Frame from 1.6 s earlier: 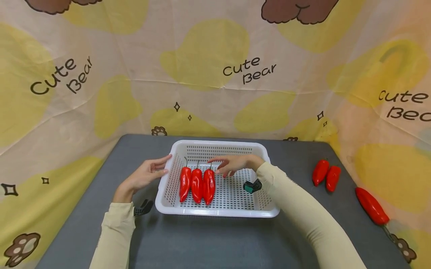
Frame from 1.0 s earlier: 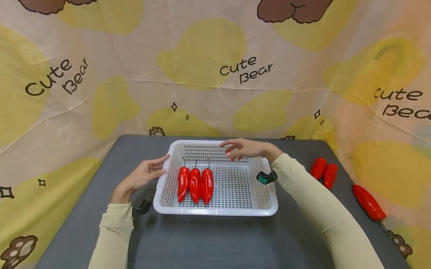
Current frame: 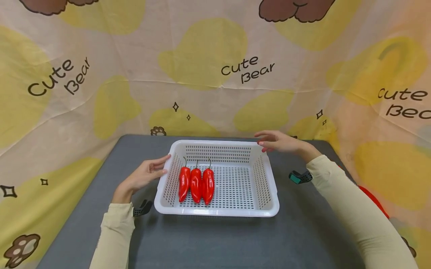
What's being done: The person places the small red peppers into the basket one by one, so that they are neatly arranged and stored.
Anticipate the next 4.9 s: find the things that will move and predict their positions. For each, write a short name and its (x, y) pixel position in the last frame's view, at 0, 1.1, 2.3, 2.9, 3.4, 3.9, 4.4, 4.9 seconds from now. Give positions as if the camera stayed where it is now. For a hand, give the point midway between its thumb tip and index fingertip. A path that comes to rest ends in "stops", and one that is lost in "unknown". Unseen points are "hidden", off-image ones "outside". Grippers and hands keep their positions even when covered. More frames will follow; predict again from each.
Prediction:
small red pepper: (320, 169) (320, 169) (318, 171) (309, 169) (304, 166) (298, 170) stops
right hand: (255, 141) (290, 147) (318, 159) (304, 164) (299, 160) (293, 163) stops

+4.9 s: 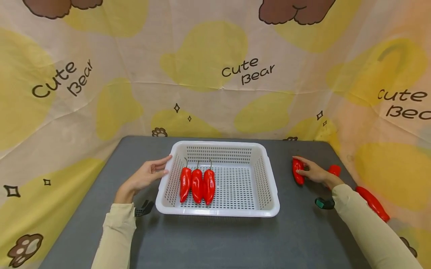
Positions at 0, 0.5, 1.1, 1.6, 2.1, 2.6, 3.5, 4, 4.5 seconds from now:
small red pepper: (298, 171) (300, 171) (293, 152) (267, 144) (239, 147) (224, 157) (219, 167) (221, 173) (223, 181)
right hand: (292, 165) (296, 164) (287, 145) (263, 136) (234, 139) (218, 152) (213, 161) (212, 168) (215, 175)

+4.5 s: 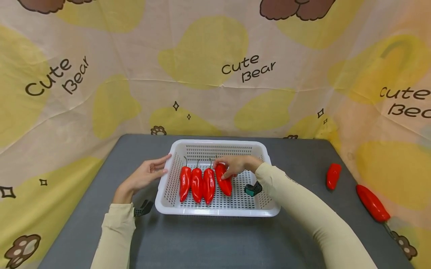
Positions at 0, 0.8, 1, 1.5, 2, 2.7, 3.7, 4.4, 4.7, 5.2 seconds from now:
right hand: (215, 175) (217, 175) (216, 176) (216, 176) (216, 176) (216, 177) (217, 175) (221, 164) (225, 158) (238, 153)

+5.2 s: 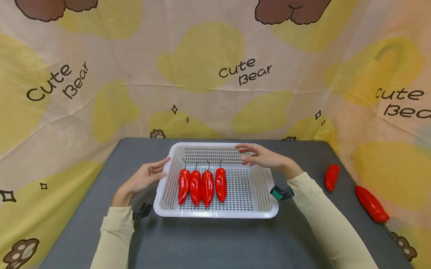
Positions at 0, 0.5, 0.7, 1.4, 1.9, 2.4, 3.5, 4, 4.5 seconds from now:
right hand: (235, 155) (256, 154) (268, 156) (306, 156) (323, 156) (328, 165) (327, 171) (324, 173) (320, 169)

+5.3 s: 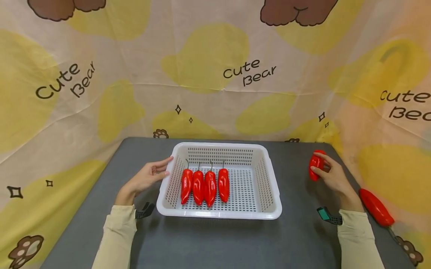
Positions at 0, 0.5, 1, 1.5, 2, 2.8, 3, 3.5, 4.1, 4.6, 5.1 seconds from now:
small red pepper: (316, 166) (305, 162) (293, 164) (280, 167) (270, 169) (263, 155) (254, 152) (239, 156) (234, 171) (238, 180) (232, 185)
right hand: (311, 160) (301, 158) (288, 160) (274, 164) (265, 169) (258, 155) (249, 151) (233, 157) (227, 170) (229, 177) (226, 181)

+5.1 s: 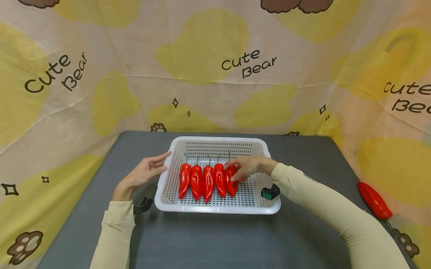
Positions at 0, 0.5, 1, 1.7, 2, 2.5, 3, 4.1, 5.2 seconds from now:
right hand: (225, 176) (225, 176) (224, 171) (231, 158) (235, 151) (246, 144) (263, 143) (299, 146) (344, 158)

